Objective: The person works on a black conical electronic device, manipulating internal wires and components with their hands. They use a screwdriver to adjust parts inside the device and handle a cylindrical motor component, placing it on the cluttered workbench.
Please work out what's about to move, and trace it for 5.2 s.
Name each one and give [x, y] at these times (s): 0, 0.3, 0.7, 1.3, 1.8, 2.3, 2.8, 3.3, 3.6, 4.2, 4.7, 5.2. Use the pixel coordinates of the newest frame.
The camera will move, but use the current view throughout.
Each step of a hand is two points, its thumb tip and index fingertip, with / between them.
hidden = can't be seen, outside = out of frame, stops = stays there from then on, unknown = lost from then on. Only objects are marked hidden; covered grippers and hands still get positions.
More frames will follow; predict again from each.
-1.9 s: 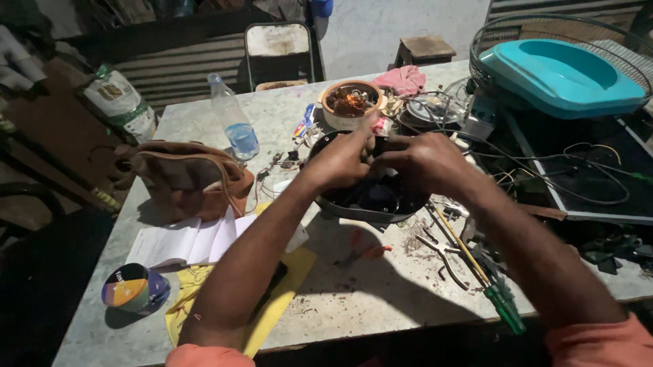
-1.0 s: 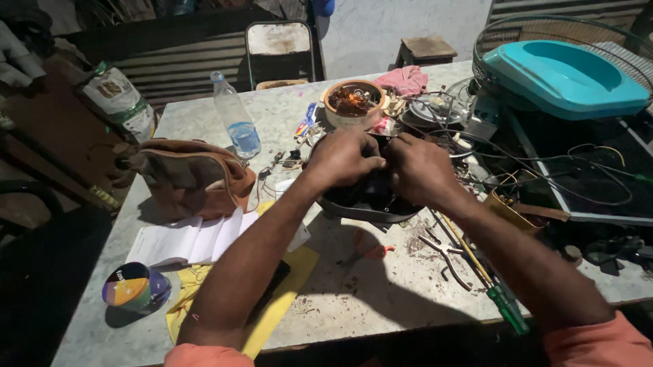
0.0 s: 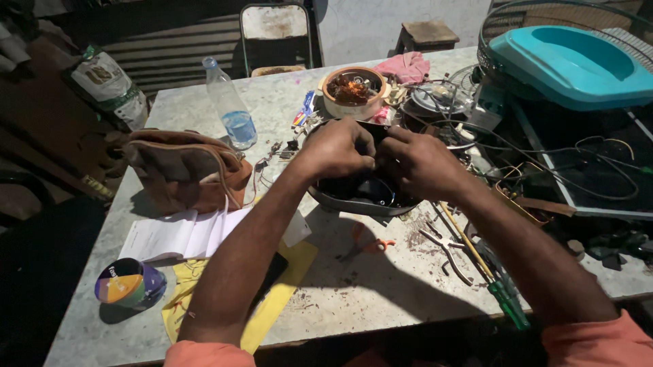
black conical device housing: [364, 186] [367, 188] [369, 189] [369, 187] [364, 188] [369, 185] [368, 190] [365, 193] [362, 194] [363, 204] [362, 205] [346, 194]
left hand: [369, 166]/[366, 158] [373, 164]/[372, 159] [376, 167]/[372, 157] [374, 160]/[370, 153] [369, 156]/[366, 154] [367, 152]/[370, 148] [362, 139]/[370, 125] [350, 136]/[359, 121] [350, 133]/[361, 123] [346, 128]/[362, 119] [347, 129]/[361, 117] [340, 132]/[347, 125]
right hand: [389, 168]/[383, 154] [389, 164]/[394, 149] [389, 166]/[393, 150] [394, 150]/[388, 133] [379, 171]/[382, 157] [398, 143]/[388, 131] [382, 164]/[378, 135] [381, 171]/[377, 143] [384, 188]/[372, 166] [362, 180]/[372, 183] [357, 185]/[360, 185] [356, 190]/[356, 182]

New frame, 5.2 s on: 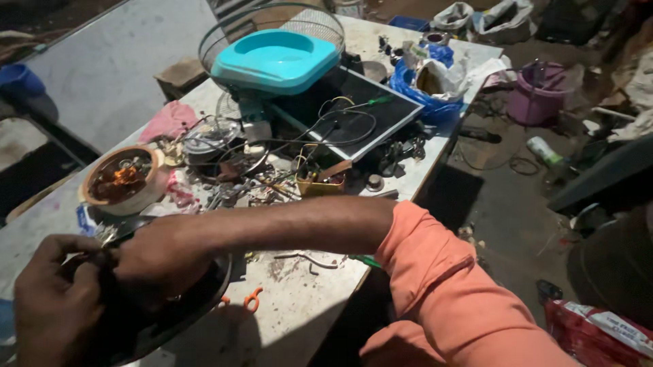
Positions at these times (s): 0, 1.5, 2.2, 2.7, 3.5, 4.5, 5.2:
black conical device housing: [148, 316] [175, 273] [183, 274] [178, 283] [182, 286] [182, 277] [181, 283]
left hand: [91, 264]/[95, 249] [170, 274]/[171, 244] [171, 263]/[170, 246] [168, 268]/[165, 257] stops
right hand: [151, 308]/[147, 298] [235, 116]/[231, 123] [225, 213]/[208, 198] [215, 233]/[206, 210] [179, 256]/[170, 245] [170, 197]/[166, 198] [198, 252]/[183, 245]

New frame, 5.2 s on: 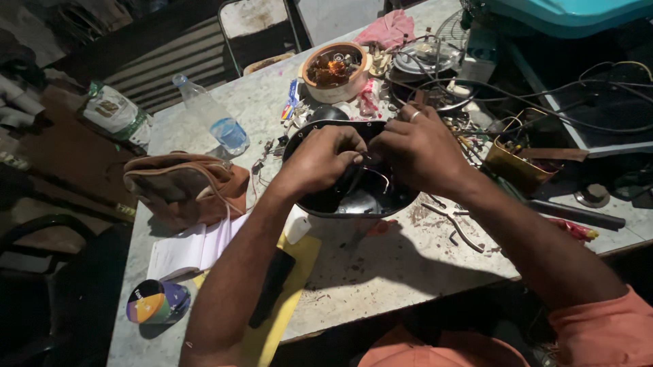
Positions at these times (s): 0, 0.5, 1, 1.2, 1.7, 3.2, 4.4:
long screwdriver with green handle and yellow shaft: [484, 222] [484, 222] [484, 222] [484, 222] [484, 222] [484, 222] [476, 205]
left hand: [359, 158]/[360, 151] [350, 156]/[351, 148] [356, 148]/[355, 137] [357, 148]/[358, 135] [346, 136]/[345, 119] [348, 149]/[339, 134] [363, 142]/[357, 137]
right hand: [380, 160]/[375, 147] [414, 123]/[403, 111] [450, 113]/[451, 104] [465, 112]/[460, 104] [389, 135]/[384, 124] [382, 148]/[363, 124] [479, 218]/[480, 202]

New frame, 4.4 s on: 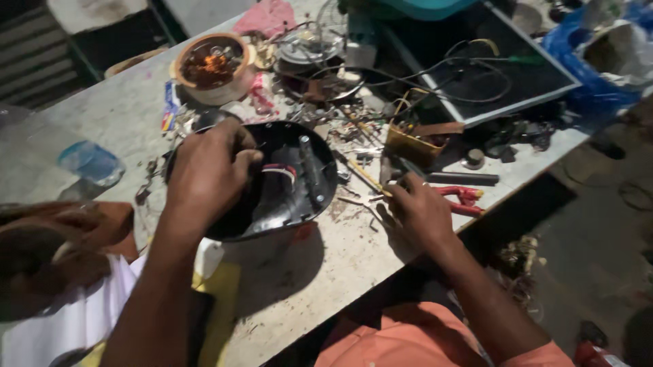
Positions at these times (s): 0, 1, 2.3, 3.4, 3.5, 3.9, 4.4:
black conical device housing: [267, 183] [286, 178] [276, 178] [251, 170] [250, 171] stops
long screwdriver with green handle and yellow shaft: [386, 194] [414, 183] [377, 197] [384, 157] stops
left hand: [256, 154]/[248, 149] [271, 160]/[264, 148] [268, 157]/[274, 144] [246, 164]/[249, 161] [244, 168]/[246, 166] [242, 175]/[242, 172] [244, 184]/[244, 181]
right hand: [392, 204]/[389, 189] [387, 189]/[389, 156] [368, 193]/[333, 174] [359, 166]/[362, 160] [360, 161]/[359, 158] [357, 170]/[352, 158] [360, 159]/[351, 158]

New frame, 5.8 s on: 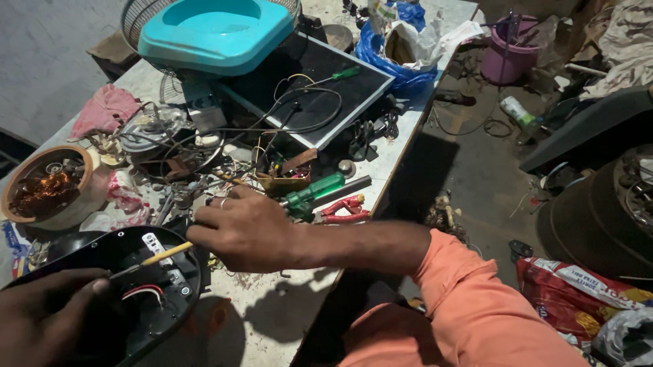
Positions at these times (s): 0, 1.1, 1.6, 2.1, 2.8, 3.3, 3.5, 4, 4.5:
black conical device housing: [120, 296] [109, 312] [124, 318] [124, 317] [115, 325] [115, 329] [123, 325] [136, 320] [131, 321]
long screwdriver with green handle and yellow shaft: [230, 228] [200, 210] [176, 218] [220, 208] [222, 206] [231, 210] [234, 204] [238, 190] [234, 186]
left hand: [100, 283]/[104, 272] [100, 292]/[104, 286] [115, 291]/[119, 273] [81, 298]/[95, 278] [86, 302]/[89, 283] [102, 305]/[97, 289] [114, 302]/[109, 286] [113, 298]/[124, 289] [112, 311]/[116, 290]
right hand: [213, 238]/[201, 233] [151, 248]/[153, 238] [153, 269]/[131, 263] [184, 248]/[177, 232] [170, 255]/[179, 244] [186, 245]/[187, 238] [181, 258]/[186, 243] [184, 247]/[193, 232] [182, 247]/[192, 238]

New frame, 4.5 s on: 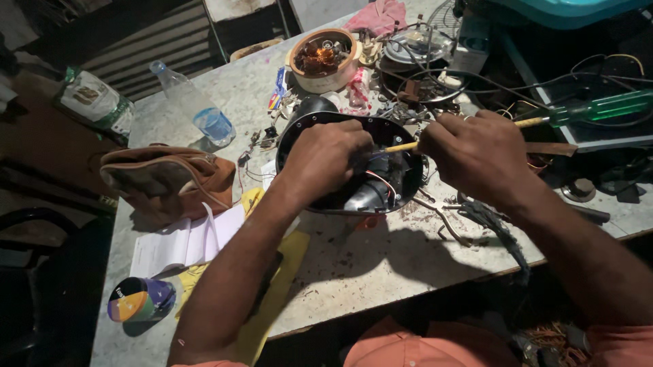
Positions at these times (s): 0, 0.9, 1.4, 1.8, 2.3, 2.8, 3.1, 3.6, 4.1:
black conical device housing: [359, 175] [363, 173] [354, 176] [352, 175] [350, 176] [347, 178] [349, 181] [341, 178] [342, 176]
long screwdriver with green handle and yellow shaft: [506, 127] [501, 118] [477, 124] [480, 123] [471, 118] [486, 148] [489, 164] [475, 151] [485, 150]
left hand: [353, 160]/[366, 148] [364, 153]/[362, 152] [362, 157]/[360, 156] [355, 157]/[359, 157] [354, 163]/[355, 160] [349, 161]/[350, 147] [357, 165]/[360, 150] [344, 154]/[350, 143] [346, 152]/[350, 133]
right hand: [421, 150]/[433, 148] [418, 148]/[425, 146] [412, 146]/[419, 142] [411, 148]/[417, 146] [414, 146]/[418, 147] [414, 154]/[424, 153] [414, 165]/[419, 161] [393, 155]/[403, 151] [391, 153]/[406, 145]

